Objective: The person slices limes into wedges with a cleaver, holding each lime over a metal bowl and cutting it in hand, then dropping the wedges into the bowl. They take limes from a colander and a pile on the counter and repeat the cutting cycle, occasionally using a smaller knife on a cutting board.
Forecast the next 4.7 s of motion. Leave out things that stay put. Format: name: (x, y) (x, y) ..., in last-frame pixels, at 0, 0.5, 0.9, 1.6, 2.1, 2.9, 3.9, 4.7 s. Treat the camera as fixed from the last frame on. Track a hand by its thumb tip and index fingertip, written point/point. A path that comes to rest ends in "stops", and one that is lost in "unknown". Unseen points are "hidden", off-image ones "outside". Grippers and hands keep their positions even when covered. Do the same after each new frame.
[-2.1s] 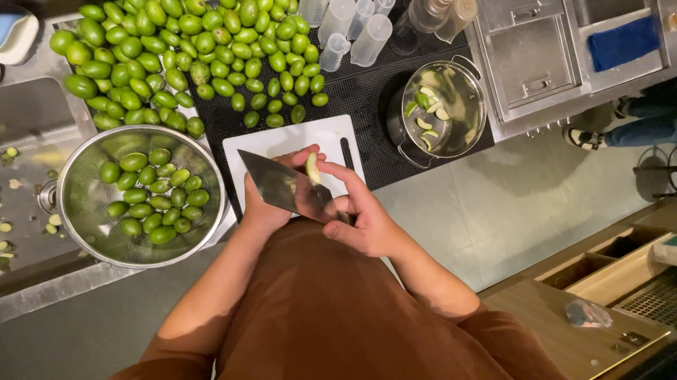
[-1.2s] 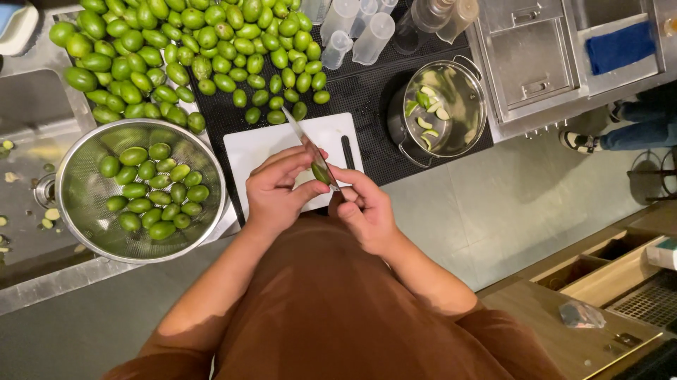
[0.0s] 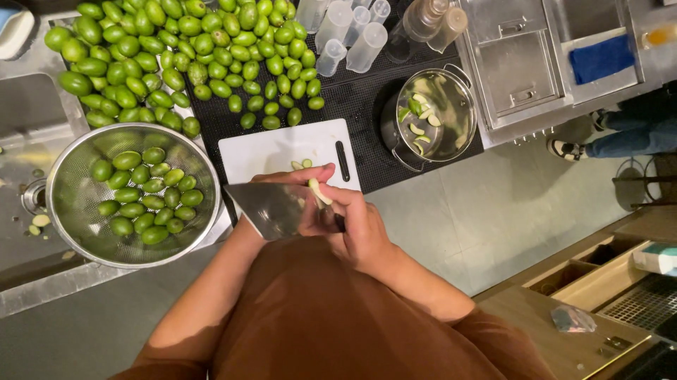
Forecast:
cleaver with wooden handle: (284, 209) (283, 194) (441, 162) (359, 148) (339, 125) (378, 163) (296, 202) (319, 195)
pale lime piece: (318, 191) (317, 192) (373, 147) (335, 186) (10, 204) hidden hidden hidden
thin lime wedge: (296, 166) (296, 166) (296, 166) (296, 166) (296, 166) (300, 163) (317, 184) (346, 189)
left hand: (317, 198)/(321, 172) (315, 198)/(319, 176) (377, 150)/(387, 136) (328, 195)/(329, 182) (13, 223)/(13, 218) (305, 170)/(300, 157) (317, 197)/(313, 169) (341, 191)/(351, 176)
right hand: (335, 223)/(328, 187) (329, 221)/(327, 187) (424, 198)/(421, 194) (376, 175)/(376, 204) (349, 157)/(316, 165) (376, 195)/(375, 194) (331, 235)/(330, 180) (346, 240)/(361, 179)

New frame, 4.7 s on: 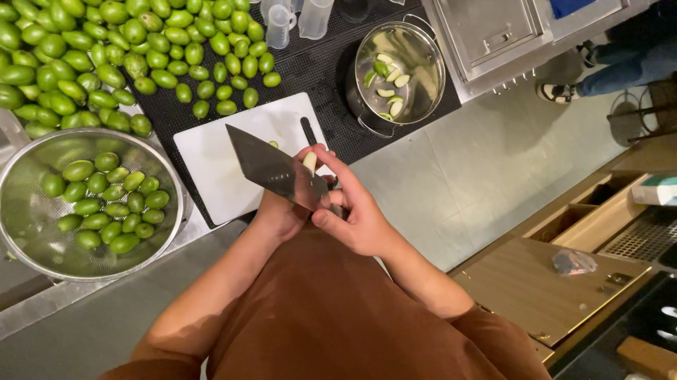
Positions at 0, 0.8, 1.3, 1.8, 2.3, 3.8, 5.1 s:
cleaver with wooden handle: (280, 172) (251, 180) (273, 184) (258, 172) (254, 160) (265, 193) (278, 164)
thin lime wedge: (310, 163) (286, 167) (278, 168) (254, 161) hidden (286, 163) (303, 161)
left hand: (307, 166)/(320, 149) (287, 180)/(286, 155) (283, 194)/(284, 158) (251, 165)/(262, 171) unknown
right hand: (315, 216)/(323, 150) (296, 221)/(304, 155) (305, 219)/(316, 156) (304, 212)/(301, 160) (300, 205)/(290, 163) (301, 228)/(294, 157) (312, 210)/(314, 154)

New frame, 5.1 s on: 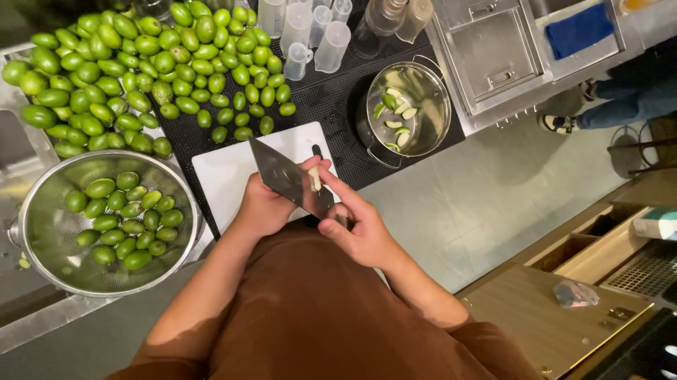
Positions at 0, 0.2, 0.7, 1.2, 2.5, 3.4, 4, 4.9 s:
cleaver with wooden handle: (291, 179) (297, 178) (333, 147) (455, 169) (373, 154) (357, 145) (340, 167) (280, 178)
thin lime wedge: (314, 177) (319, 176) (321, 172) (392, 119) hidden hidden hidden hidden
small round lime end slice: hidden hidden hidden (284, 175) (289, 152) hidden hidden hidden
green lime: hidden hidden hidden hidden hidden hidden (217, 135) (269, 175)
left hand: (308, 186)/(316, 163) (311, 187)/(319, 171) (321, 185)/(324, 156) (401, 128)/(392, 103) (287, 164)/(291, 159) (183, 106)/(159, 94) (221, 140)/(212, 130) (274, 180)/(270, 177)
right hand: (322, 224)/(325, 171) (320, 225)/(328, 173) (352, 206)/(334, 171) (454, 203)/(424, 222) (392, 168)/(360, 175) (376, 163)/(378, 196) (352, 194)/(350, 188) (314, 201)/(314, 196)

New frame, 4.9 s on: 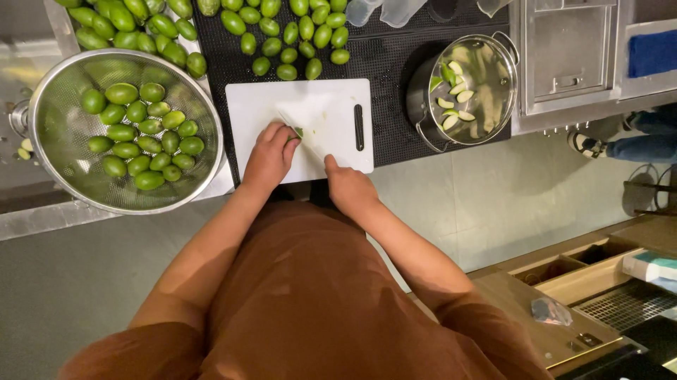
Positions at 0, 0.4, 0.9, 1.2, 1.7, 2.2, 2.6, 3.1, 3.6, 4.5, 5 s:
cleaver with wooden handle: (304, 140) (296, 118) (314, 138) (305, 138) (294, 135) (291, 125) (294, 136) (351, 170) (333, 155) (302, 129) (301, 128)
green lime: (294, 134) (293, 139) (296, 138) (295, 134) (295, 135) (296, 136) (296, 141) (307, 136) (288, 133) (281, 126) (279, 126)
left hand: (298, 141)/(295, 137) (300, 147)/(294, 133) (296, 149)/(293, 135) (295, 148)/(289, 139) (295, 148)/(293, 138) (296, 147)/(291, 141) (292, 149)/(304, 135) (307, 151)/(312, 134) (295, 132)/(290, 126) (291, 123)/(285, 119) (289, 123)/(284, 120)
right hand: (334, 174)/(334, 168) (318, 152)/(321, 144) (331, 168)/(336, 164) (326, 171)/(333, 169) (327, 168)/(325, 161) (322, 161)/(320, 148) (322, 163)/(322, 155) (370, 200)/(375, 196) (349, 185)/(355, 183) (322, 159)/(327, 160) (323, 158)/(329, 159)

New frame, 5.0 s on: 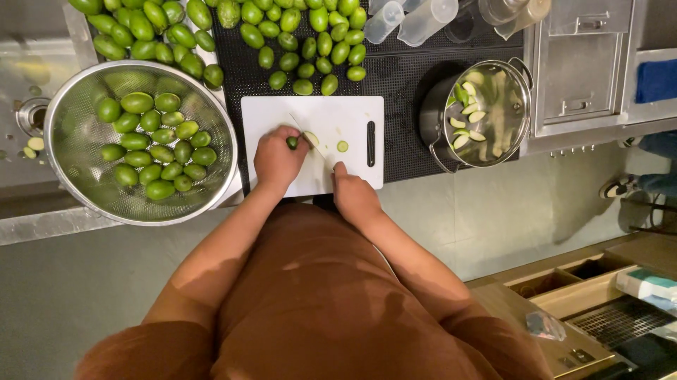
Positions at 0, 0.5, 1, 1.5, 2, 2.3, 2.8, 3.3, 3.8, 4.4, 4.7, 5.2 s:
cleaver with wooden handle: (314, 146) (308, 133) (352, 133) (386, 184) (412, 178) (401, 137) (321, 137) (350, 144) (363, 145) (339, 154) (346, 145) (332, 125)
green lime: (293, 142) (294, 143) (307, 134) (340, 137) (399, 115) (349, 133) (317, 144) (344, 155) (353, 156) (349, 160) (344, 156) (332, 156)
left hand: (303, 141)/(297, 136) (305, 142)/(298, 137) (313, 152)/(317, 126) (360, 141)/(357, 123) (392, 121)/(395, 104) (342, 140)/(345, 110) (318, 160)/(316, 125) (345, 174)/(347, 137) (353, 171)/(357, 140) (339, 161)/(352, 148) (337, 161)/(343, 149) (334, 161)/(330, 154)
right hand: (335, 177)/(340, 177) (331, 168)/(334, 166) (355, 174)/(360, 177) (383, 215)/(386, 220) (399, 211)/(397, 215) (409, 188)/(389, 185) (348, 201)/(336, 146) (367, 208)/(361, 157) (371, 213)/(369, 159) (349, 207)/(362, 161) (351, 198)/(351, 150) (348, 159)/(338, 161)

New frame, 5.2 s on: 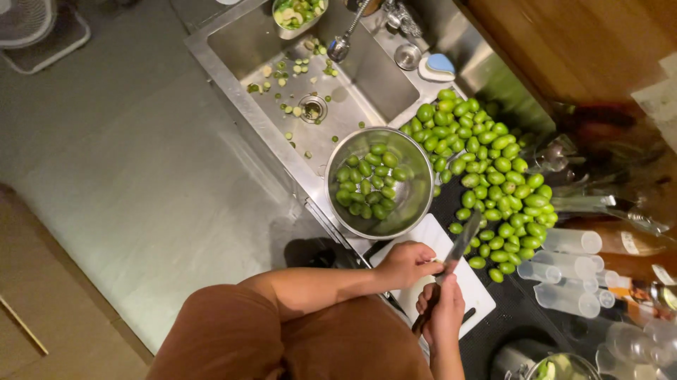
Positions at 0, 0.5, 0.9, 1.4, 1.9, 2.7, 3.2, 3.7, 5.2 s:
cleaver with wooden handle: (460, 246) (412, 238) (405, 227) (414, 230) (403, 244) (432, 249) (444, 256) (431, 258) (441, 255)
green lime: (437, 264) (401, 260) (401, 252) (402, 253) (406, 257) (400, 247) (418, 251) (430, 263) (447, 271)
left hand: (438, 267)/(435, 261) (393, 272)/(401, 265) (391, 261)/(401, 258) (392, 258)/(405, 257) (397, 258)/(405, 256) (398, 256)/(403, 244) (412, 258)/(424, 245) (427, 268)/(436, 256) (449, 267)/(452, 263)
right hand: (452, 274)/(438, 270) (407, 266)/(401, 269) (387, 263)/(395, 258) (400, 265)/(404, 264) (393, 282)/(397, 281) (418, 278)/(420, 276) (444, 292)/(421, 296) (431, 300)/(456, 272) (438, 297)/(467, 269)

